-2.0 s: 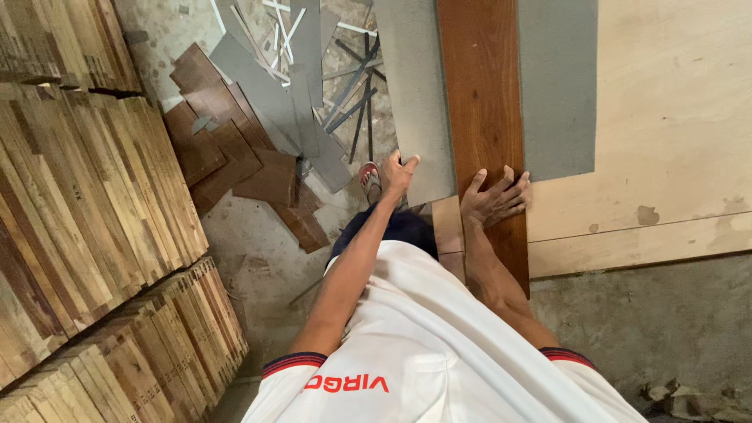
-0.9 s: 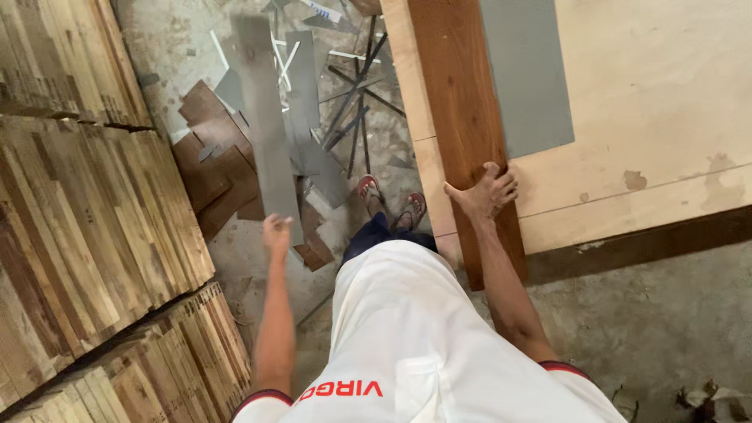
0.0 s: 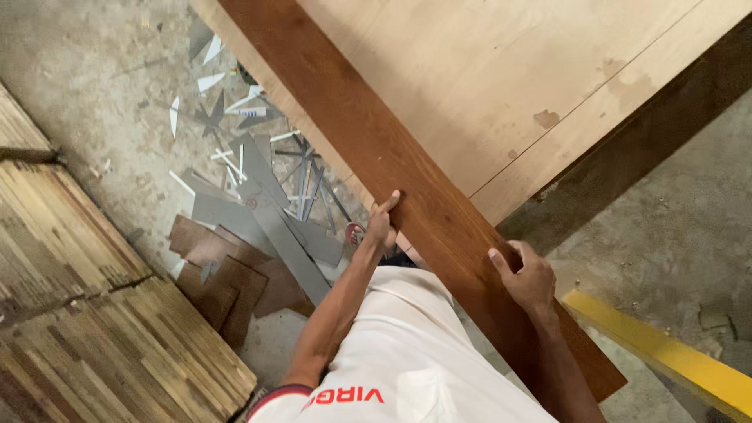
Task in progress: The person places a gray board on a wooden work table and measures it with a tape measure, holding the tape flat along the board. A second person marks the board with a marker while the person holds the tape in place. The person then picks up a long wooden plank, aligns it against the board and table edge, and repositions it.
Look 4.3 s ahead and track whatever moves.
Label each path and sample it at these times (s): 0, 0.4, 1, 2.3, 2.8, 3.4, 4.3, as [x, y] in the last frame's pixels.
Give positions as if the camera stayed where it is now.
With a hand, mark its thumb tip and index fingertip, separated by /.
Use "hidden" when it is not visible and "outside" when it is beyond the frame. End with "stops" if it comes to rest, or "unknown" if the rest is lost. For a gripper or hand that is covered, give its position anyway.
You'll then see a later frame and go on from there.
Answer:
long brown wooden plank: [394, 170] [394, 171] [387, 167] [298, 196] [346, 192] [429, 166] [413, 175]
left hand: [395, 193]/[398, 186] [399, 192]/[403, 186] [381, 182]/[380, 174] [357, 230]/[350, 218] [380, 221]/[381, 212] [444, 198]/[447, 201] [402, 184]/[406, 182]
right hand: [491, 252]/[510, 241] [500, 248]/[513, 242] [511, 255]/[519, 252] [522, 224]/[529, 229] [535, 232]/[543, 243] [558, 280]/[559, 291] [532, 277]/[534, 285]

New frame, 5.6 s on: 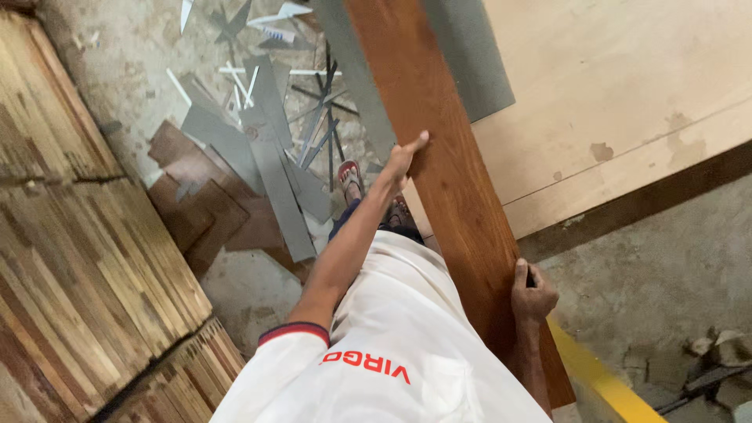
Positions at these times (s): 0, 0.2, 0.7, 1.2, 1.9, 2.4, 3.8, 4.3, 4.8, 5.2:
long brown wooden plank: [441, 153] [442, 151] [436, 158] [441, 155] [443, 144] [441, 142] [428, 128] [431, 134] [424, 124] [421, 120]
narrow gray laminate strip: [356, 82] [356, 82] [369, 107] [377, 123] [382, 124] [385, 127] [374, 119] [388, 155] [363, 92] [353, 80]
left hand: [428, 131]/[430, 134] [378, 114]/[367, 124] [393, 139]/[383, 150] [396, 145]/[383, 155] [406, 151]/[395, 160] [405, 154]/[398, 159] [397, 170]/[389, 176] [389, 176]/[393, 176] stops
right hand: [522, 261]/[524, 264] [516, 238]/[519, 246] [488, 193]/[492, 206] [410, 162]/[452, 120] [417, 160]/[456, 118] [415, 162]/[455, 119] [435, 142]/[457, 135] stops

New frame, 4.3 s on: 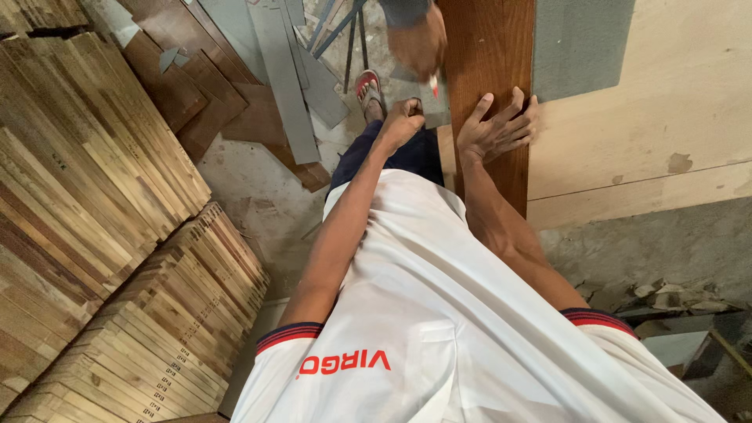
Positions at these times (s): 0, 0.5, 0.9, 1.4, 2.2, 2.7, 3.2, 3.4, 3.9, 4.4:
long brown wooden plank: [489, 76] [485, 63] [482, 55] [480, 45] [482, 16] [476, 9] outside outside stops
narrow gray laminate strip: [432, 101] [420, 4] outside [427, 74] outside outside outside stops
left hand: [425, 117]/[429, 116] [423, 117]/[425, 115] [424, 114]/[427, 114] [425, 113]/[425, 118] [459, 88]/[423, 96] [456, 80]/[418, 87] [452, 75]/[414, 87] [452, 76]/[414, 83] [452, 77]/[418, 86] [453, 77]/[415, 91]

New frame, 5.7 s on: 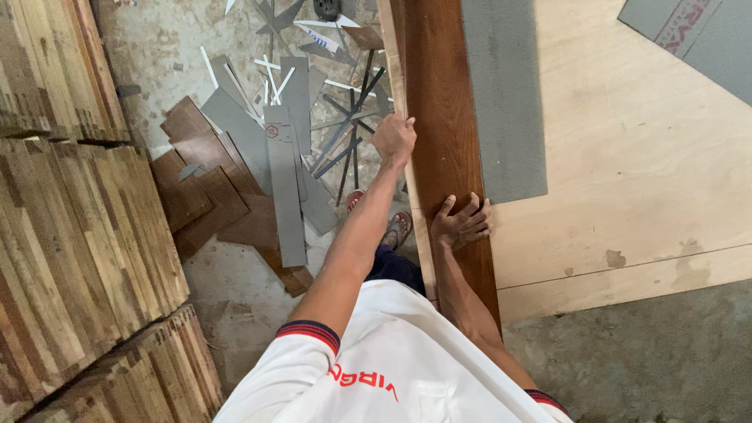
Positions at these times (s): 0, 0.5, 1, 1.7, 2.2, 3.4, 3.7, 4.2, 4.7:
long brown wooden plank: [443, 135] [439, 137] [453, 177] [296, 191] [107, 322] [179, 355] outside outside outside
narrow gray laminate strip: [392, 71] [237, 99] [282, 199] [282, 199] hidden hidden hidden hidden hidden
left hand: [417, 115]/[405, 123] [279, 180]/[264, 183] [448, 161]/[439, 172] [312, 222]/[316, 204] [98, 409]/[106, 382] [256, 395]/[268, 359] [298, 411]/[302, 383] outside [303, 385]/[305, 374]
right hand: [453, 191]/[475, 191] [426, 237]/[478, 211] [442, 279]/[479, 264] [515, 227]/[529, 207] [417, 165]/[427, 150] [334, 226]/[324, 210] [135, 362]/[119, 351] outside outside

